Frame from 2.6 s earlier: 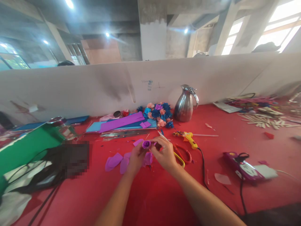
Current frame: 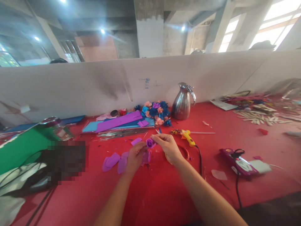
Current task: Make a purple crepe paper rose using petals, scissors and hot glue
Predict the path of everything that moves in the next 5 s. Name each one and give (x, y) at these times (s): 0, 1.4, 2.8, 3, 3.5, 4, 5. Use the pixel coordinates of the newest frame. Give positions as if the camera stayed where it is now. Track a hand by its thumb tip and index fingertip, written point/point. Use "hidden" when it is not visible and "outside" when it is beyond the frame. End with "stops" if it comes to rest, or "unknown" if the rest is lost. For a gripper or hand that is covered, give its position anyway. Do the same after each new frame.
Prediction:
purple crepe paper rose: (150, 143) (148, 142) (147, 141) (148, 141) (149, 144) (150, 143) (144, 140)
right hand: (152, 136)/(150, 141) (153, 143)/(149, 136) (151, 141)/(148, 140) (151, 139)/(148, 141) (151, 137)/(149, 142) (152, 136)/(150, 142) (153, 140)/(151, 136)

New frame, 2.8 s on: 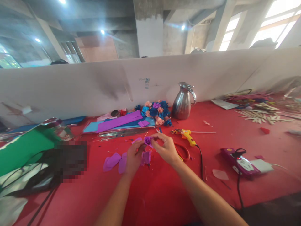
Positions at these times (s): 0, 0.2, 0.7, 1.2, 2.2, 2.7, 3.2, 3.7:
purple crepe paper rose: (148, 141) (148, 141) (149, 144) (150, 143) (144, 140) (141, 138) (143, 139) (135, 134)
left hand: (146, 145)/(149, 143) (145, 145)/(149, 144) (147, 145)/(151, 144) (148, 146)/(151, 146) (146, 144)/(147, 146) (145, 145)/(145, 147) (144, 145)/(145, 145) (142, 142)/(143, 142)
right hand: (152, 141)/(148, 140) (151, 139)/(148, 141) (151, 137)/(149, 142) (152, 135)/(151, 142) (154, 140)/(151, 136) (147, 144)/(143, 143) (145, 146)/(144, 144) (149, 142)/(148, 141)

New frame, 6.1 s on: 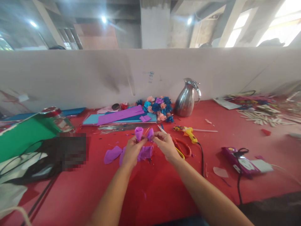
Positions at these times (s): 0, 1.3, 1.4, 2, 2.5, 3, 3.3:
left hand: (149, 138)/(146, 139) (149, 139)/(149, 142) (148, 139)/(148, 144) (149, 139)/(149, 143) (147, 140)/(146, 146) (148, 140)/(147, 143) (147, 140)/(147, 142)

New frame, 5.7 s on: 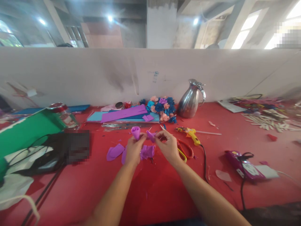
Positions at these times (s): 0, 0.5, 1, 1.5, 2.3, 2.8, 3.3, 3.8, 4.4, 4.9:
purple crepe paper rose: (136, 132) (137, 134) (137, 131) (141, 134) (129, 131) (131, 130) (133, 130) (137, 132) (123, 129) (121, 149)
purple crepe paper petal: (151, 136) (154, 135) (153, 134) (152, 135) (154, 132) (156, 132) (157, 132) (158, 131) (165, 129) (164, 130)
purple crepe paper petal: hidden hidden hidden hidden (148, 136) (148, 137) hidden hidden (156, 134) (155, 135)
purple crepe paper petal: hidden hidden hidden hidden hidden hidden hidden hidden (139, 132) (130, 150)
left hand: (149, 135)/(149, 138) (149, 136)/(149, 135) (153, 139)/(149, 138) (151, 137)/(150, 136) (144, 136)/(141, 135) (145, 136)/(142, 135) (149, 137)/(144, 134) (149, 136)/(149, 137) (139, 134)/(135, 135) (126, 154)/(124, 157)
right hand: (156, 139)/(155, 139) (157, 134)/(156, 134) (156, 133)/(158, 134) (156, 135)/(155, 135) (155, 133)/(153, 135) (154, 136)/(154, 137) (155, 135)/(153, 136) (155, 135)/(155, 135) (162, 131)/(162, 131) (160, 132)/(160, 132)

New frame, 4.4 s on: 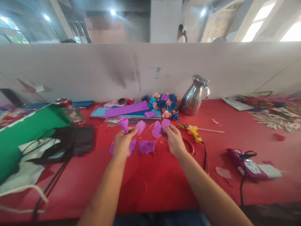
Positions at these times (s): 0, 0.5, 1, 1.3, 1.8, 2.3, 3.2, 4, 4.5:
purple crepe paper rose: (124, 124) (122, 144) (137, 125) (137, 126) (133, 126) (130, 127) (131, 127) stops
yellow and red scissors: (186, 145) (186, 145) (186, 145) (186, 145) (174, 141) (182, 153) (166, 173) (168, 168) (168, 166)
purple crepe paper petal: (166, 124) (165, 125) (159, 127) (156, 128) (150, 135) stops
purple crepe paper petal: (157, 130) (156, 131) (150, 133) (147, 132) (148, 129) (140, 130) (144, 132) (146, 134) (145, 135)
purple crepe paper petal: (140, 127) (132, 145) (120, 144) stops
left hand: (140, 129)/(137, 130) (127, 148)/(125, 151) (151, 130)/(145, 135) (149, 131)/(142, 136) (144, 132)/(136, 137) (143, 131)/(136, 136) (145, 132)/(139, 136) (147, 134)/(140, 138) (147, 135)/(140, 138)
right hand: (163, 127)/(163, 127) (161, 128)/(161, 128) (155, 131)/(155, 131) (153, 132)/(153, 132) (180, 148)/(179, 140) (183, 163)/(179, 149) (184, 178)/(166, 170) unknown

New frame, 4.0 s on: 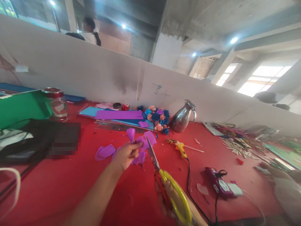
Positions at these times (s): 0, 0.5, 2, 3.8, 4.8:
purple crepe paper rose: (131, 134) (131, 134) (131, 133) (117, 150) (104, 139)
yellow and red scissors: (163, 178) (164, 176) (161, 178) (167, 159) (169, 159)
purple crepe paper petal: (142, 143) (142, 143) (141, 144) (123, 151) (121, 156)
purple crepe paper petal: (109, 151) (109, 151) (109, 151) hidden (112, 145)
left hand: (144, 143)/(136, 146) (144, 143)/(136, 146) (141, 142)/(137, 144) (122, 154)/(117, 154) (112, 141)/(109, 140)

